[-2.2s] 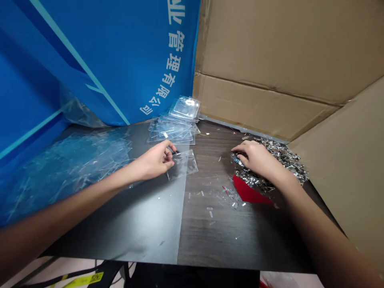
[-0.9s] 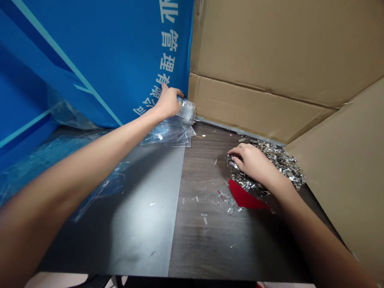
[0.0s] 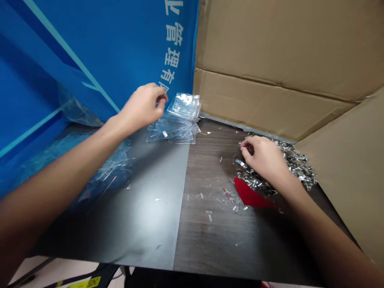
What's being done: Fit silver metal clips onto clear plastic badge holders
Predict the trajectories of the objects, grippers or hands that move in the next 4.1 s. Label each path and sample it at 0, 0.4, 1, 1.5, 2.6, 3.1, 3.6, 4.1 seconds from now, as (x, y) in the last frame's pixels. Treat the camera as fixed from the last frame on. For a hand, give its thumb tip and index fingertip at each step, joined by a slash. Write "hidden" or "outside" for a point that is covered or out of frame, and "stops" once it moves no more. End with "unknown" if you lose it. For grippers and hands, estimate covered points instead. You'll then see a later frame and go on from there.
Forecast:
clear plastic badge holder: hidden hidden hidden (103, 151) (186, 177) (185, 181) stops
silver metal clip: (242, 146) (241, 147) (238, 150) (222, 156) (208, 181) (211, 180) (213, 182) (214, 185)
left hand: (165, 102)/(168, 104) (120, 152)/(115, 140) (116, 149)/(116, 148) (113, 135)/(116, 140) (193, 186)/(178, 186) (194, 184)/(191, 180) (195, 184)/(192, 155) (196, 190)/(196, 154)
right hand: (245, 148)/(241, 149) (242, 150)/(239, 151) (238, 151)/(240, 154) (226, 151)/(222, 157) (197, 183)/(209, 194) (198, 183)/(197, 186) (195, 186)/(197, 190) (197, 191)/(198, 193)

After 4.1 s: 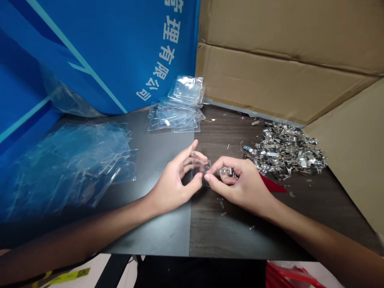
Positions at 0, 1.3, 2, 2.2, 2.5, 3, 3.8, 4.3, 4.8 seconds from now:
clear plastic badge holder: (197, 169) (192, 166) (194, 171) (194, 169) (196, 174) (195, 173) (194, 164) (180, 146) (185, 79)
silver metal clip: (226, 171) (210, 169) (206, 170) (207, 172) (206, 181) (208, 181) (206, 170) (202, 154) hidden
left hand: (206, 177)/(204, 140) (197, 169)/(203, 139) (199, 166)/(199, 147) (196, 163)/(198, 141) (200, 169)/(204, 145) (203, 169)/(203, 148) (203, 171)/(198, 142) (189, 142)/(185, 143) (177, 66)/(186, 69)
right hand: (208, 178)/(209, 180) (210, 169)/(197, 170) (201, 175)/(212, 194) (203, 177)/(202, 196) (202, 187)/(205, 207) (201, 187)/(201, 198) (200, 177)/(202, 191) (208, 160)/(205, 153) (211, 160)/(207, 153)

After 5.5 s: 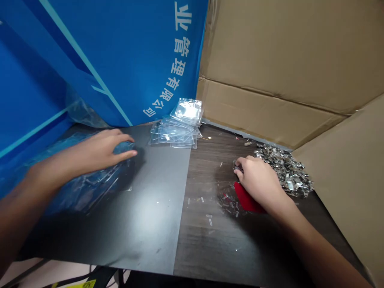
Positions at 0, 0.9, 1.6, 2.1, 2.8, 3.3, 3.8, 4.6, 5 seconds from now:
clear plastic badge holder: hidden (111, 162) (186, 177) (187, 208) (187, 188) (184, 191) (186, 190) (179, 183) (180, 180)
silver metal clip: (237, 166) (236, 169) (230, 163) (209, 198) (216, 197) (217, 202) (216, 193) (214, 182) (208, 186)
left hand: (141, 153)/(135, 145) (113, 164)/(116, 150) (176, 154)/(179, 162) (191, 180)/(198, 182) (196, 195)/(192, 178) (195, 192)/(191, 181) (196, 195)/(196, 175) (184, 188)/(195, 178) (192, 186)/(192, 170)
right hand: (239, 169)/(238, 169) (238, 169)/(239, 169) (225, 164)/(225, 159) (191, 205)/(198, 213) (194, 194)/(196, 204) (195, 196)/(195, 206) (198, 198)/(194, 204) (207, 188)/(211, 182) (193, 196)/(207, 189)

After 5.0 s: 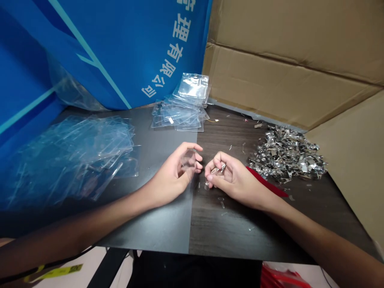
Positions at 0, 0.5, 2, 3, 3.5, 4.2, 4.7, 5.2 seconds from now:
clear plastic badge holder: (189, 163) (195, 170) (199, 181) (196, 174) (195, 173) (192, 170) (192, 174) (191, 174)
silver metal clip: (220, 168) (208, 173) (206, 184) (208, 180) (211, 180) stops
left hand: (203, 169)/(202, 152) (202, 169)/(200, 151) (211, 180)/(210, 167) (204, 172)/(197, 163) (207, 175)/(193, 156) (204, 174)/(191, 154) (211, 182)/(190, 162) (213, 180)/(190, 162)
right hand: (204, 179)/(219, 171) (204, 182)/(207, 175) (202, 194)/(211, 177) (198, 187)/(206, 197) (198, 198)/(210, 198) (207, 184)/(212, 197) (209, 190)/(214, 198) (210, 187)/(214, 198)

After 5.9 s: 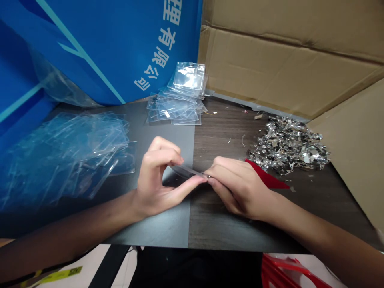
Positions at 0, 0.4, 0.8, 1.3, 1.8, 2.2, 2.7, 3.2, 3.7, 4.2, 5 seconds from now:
clear plastic badge holder: (186, 171) (187, 170) (185, 176) (185, 178) (185, 167) (181, 162) (181, 154) (183, 149) (173, 54) (186, 62) (189, 75)
silver metal clip: (207, 175) (211, 170) (209, 171) (208, 176) (214, 165) (211, 159) (198, 156) (202, 154) hidden hidden hidden
left hand: (210, 177)/(182, 165) (208, 180)/(210, 161) (206, 175)/(213, 176) (204, 174)/(209, 181) (200, 163)/(205, 164) (199, 160)/(207, 161) (193, 150)/(197, 149) (193, 149)/(194, 146) (186, 68)/(183, 68) (188, 46)/(192, 52) (189, 101)/(189, 50)
right hand: (210, 179)/(207, 187) (214, 172)/(216, 185) (210, 173)/(209, 180) (211, 177)/(211, 188) (209, 167)/(207, 169) (209, 163)/(203, 161) (215, 160)/(206, 164) (214, 157)/(214, 161) (214, 153)/(212, 154) (215, 154)/(210, 157) (227, 144)/(221, 146)

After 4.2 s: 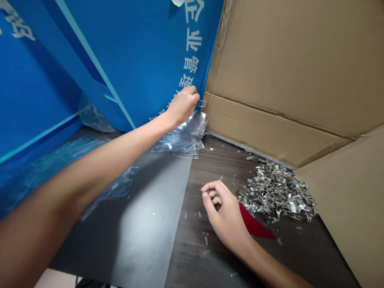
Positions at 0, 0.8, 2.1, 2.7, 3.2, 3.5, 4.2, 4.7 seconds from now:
clear plastic badge holder: (193, 113) (193, 123) stops
clear plastic badge holder: hidden hidden (128, 155) (182, 196) (192, 197) (192, 199) (178, 186) (185, 197)
silver metal clip: hidden hidden (260, 162) (212, 200) (208, 198) (206, 196) (200, 193) (196, 200)
left hand: (195, 102)/(199, 105) (192, 139)/(196, 105) (145, 163)/(152, 156) (182, 166)/(195, 177) (189, 200)/(196, 171) (200, 206)/(197, 175) (184, 195)/(193, 172) (189, 190)/(190, 172)
right hand: (206, 193)/(201, 195) (217, 185)/(212, 186) (262, 163)/(259, 161) (194, 198)/(196, 200) (192, 200)/(192, 206) (195, 200)/(190, 210) (201, 196)/(193, 190) (195, 204)/(191, 213)

